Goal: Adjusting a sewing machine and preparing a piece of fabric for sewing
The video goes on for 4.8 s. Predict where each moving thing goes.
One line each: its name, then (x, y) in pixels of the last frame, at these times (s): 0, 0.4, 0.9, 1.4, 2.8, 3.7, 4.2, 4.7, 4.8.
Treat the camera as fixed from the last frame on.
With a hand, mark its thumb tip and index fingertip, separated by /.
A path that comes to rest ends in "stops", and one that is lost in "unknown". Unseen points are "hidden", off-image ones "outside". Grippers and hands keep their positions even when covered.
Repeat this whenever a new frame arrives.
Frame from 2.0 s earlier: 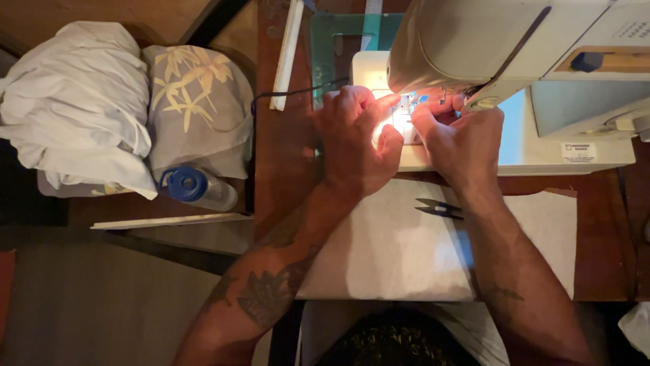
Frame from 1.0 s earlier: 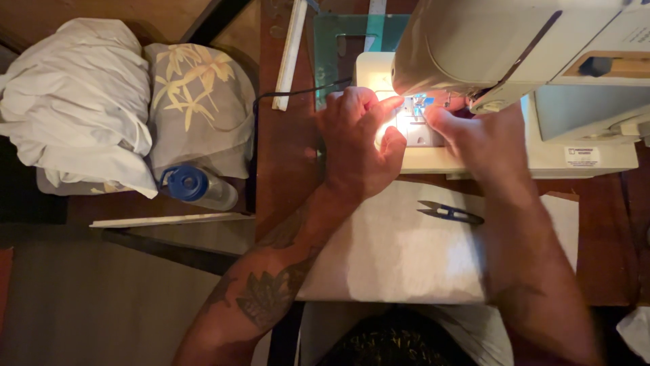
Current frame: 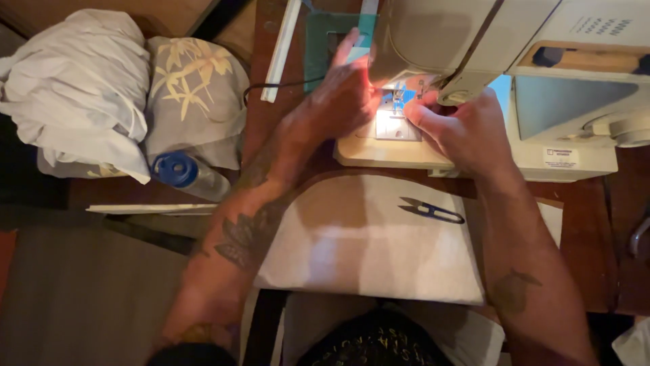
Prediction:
left hand: (368, 91)/(365, 113) (374, 46)/outside outside/(366, 39) (369, 97)/(381, 96) (377, 107)/(383, 93) stops
right hand: (418, 107)/(414, 107) (418, 110)/(429, 120) (418, 113)/(430, 132) (417, 111)/(441, 127) (418, 105)/(436, 116) (417, 104)/(437, 111) (417, 102)/(435, 115) stops

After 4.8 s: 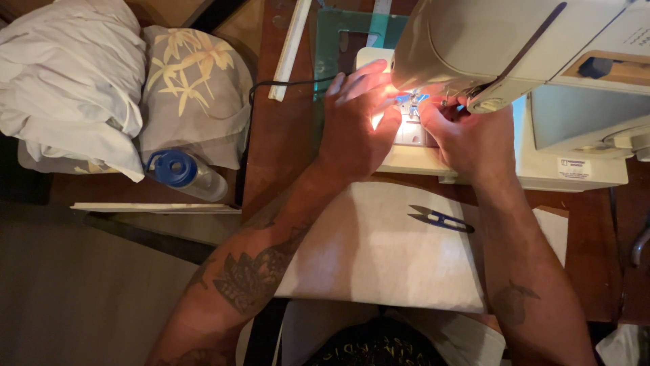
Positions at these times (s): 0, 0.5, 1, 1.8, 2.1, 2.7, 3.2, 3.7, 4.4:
left hand: (393, 110)/(398, 97) (391, 117)/(412, 109) (392, 124)/(418, 103) (389, 122)/(424, 96) (405, 104)/(391, 99) (418, 109)/(390, 105) (410, 104)/(386, 104) (401, 99)/(386, 92) (407, 104)/(384, 91)
right hand: (432, 109)/(454, 122) (433, 111)/(456, 122) (429, 107)/(440, 118) (448, 122)/(452, 125) (452, 113)/(455, 119) (451, 117)/(471, 130) (454, 119)/(472, 126) (457, 115)/(441, 116) (457, 123)/(480, 132)

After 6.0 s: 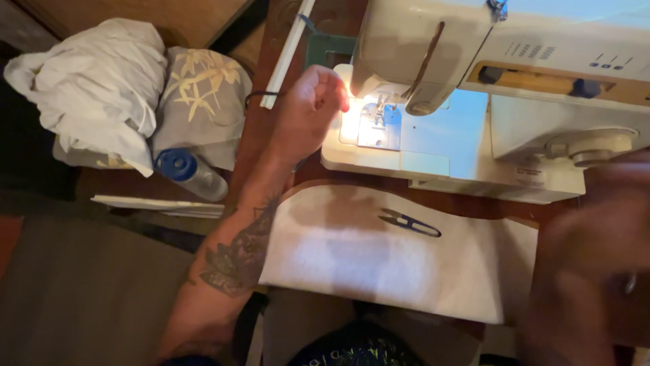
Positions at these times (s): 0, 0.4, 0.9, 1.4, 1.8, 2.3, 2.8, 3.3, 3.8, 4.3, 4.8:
thin sewing thread: (357, 108) (368, 106) (362, 95) (369, 104) (368, 104) (373, 105) (378, 108) (380, 109) (374, 111) (380, 112) (380, 112)
left hand: (342, 91)/(342, 90) (350, 99)/(346, 106) (329, 82)/(337, 80) (352, 96)/(348, 99) (351, 96)/(349, 94) (359, 100)/(348, 100) (375, 109)/(349, 104) (376, 109)/(350, 108) (368, 107)/(343, 113) (376, 110)/(350, 111) (378, 112)/(360, 108)
right hand: (529, 172)/(561, 165) (409, 118)/(398, 122) (417, 123)/(393, 115) (395, 117)/(404, 134) (389, 115)/(406, 126) (395, 113)/(409, 127) (390, 113)/(409, 127) (392, 114)/(397, 109) (405, 132)/(383, 115) (403, 124)/(424, 136) (392, 117)/(400, 123)

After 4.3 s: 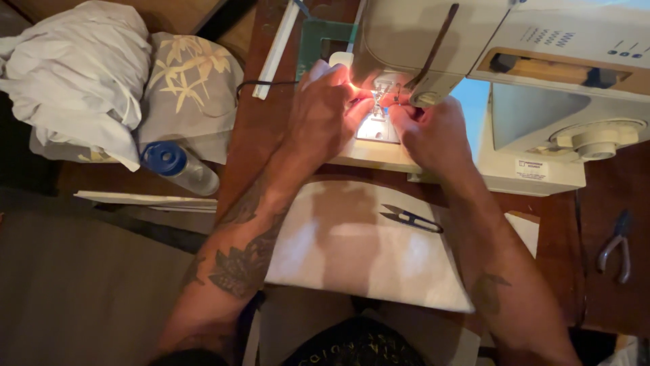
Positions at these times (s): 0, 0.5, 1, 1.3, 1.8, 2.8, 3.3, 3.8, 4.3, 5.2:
left hand: (374, 101)/(347, 103) (376, 103)/(357, 99) (373, 102)/(354, 103) (377, 105)/(362, 101) (374, 101)/(351, 102) (376, 101)/(358, 99) (372, 99)/(347, 92) (369, 96)/(346, 93) (367, 94)/(345, 97) (373, 92)/(356, 110)
right hand: (403, 116)/(424, 128) (391, 109)/(400, 115) (399, 110)/(413, 119) (403, 111)/(424, 139) (399, 112)/(429, 132) (389, 107)/(398, 113) (387, 107)/(391, 113) (383, 99)/(382, 87) (369, 107)/(405, 115) (370, 110)/(387, 91)

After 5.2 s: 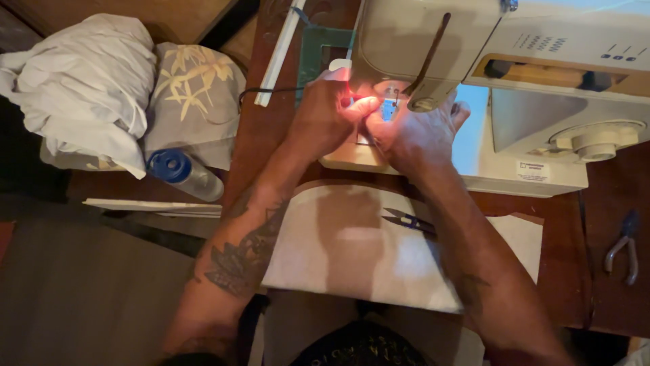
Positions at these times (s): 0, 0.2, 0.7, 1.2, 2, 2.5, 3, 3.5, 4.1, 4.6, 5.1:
left hand: (372, 99)/(356, 116) (386, 102)/(375, 113) (372, 101)/(354, 107) (365, 102)/(345, 102) (373, 109)/(354, 106) (381, 114)/(371, 112) (380, 107)/(360, 119) (369, 109)/(354, 113) (363, 105)/(349, 109) (375, 107)/(355, 111) (374, 106)/(353, 110)
right hand: (369, 116)/(387, 97) (360, 109)/(406, 92) (361, 137)/(386, 108) (384, 102)/(430, 126) (388, 103)/(385, 94) (384, 103)/(380, 87) (392, 102)/(387, 97) (395, 104)/(423, 130) (408, 108)/(431, 133) (400, 110)/(403, 123) (387, 137)/(387, 143)

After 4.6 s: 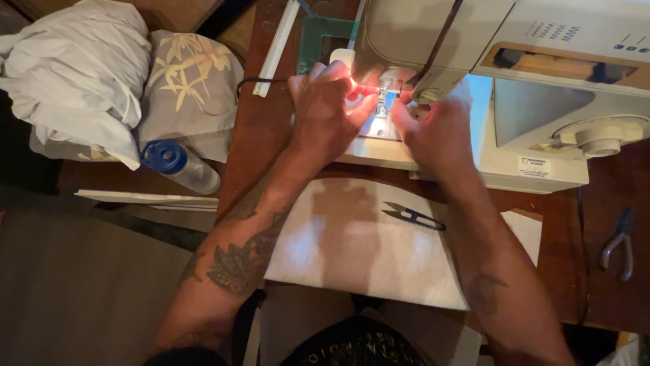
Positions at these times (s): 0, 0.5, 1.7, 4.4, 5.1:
thin sewing thread: (381, 100) (380, 108) (355, 98) (368, 92) (355, 85)
left hand: (377, 99)/(356, 102) (376, 97)/(353, 102) (320, 90)/(320, 95) (365, 92)/(343, 98) (331, 70)/(334, 75)
right hand: (402, 103)/(405, 116) (389, 129)/(389, 135) (414, 116)/(417, 126) unknown

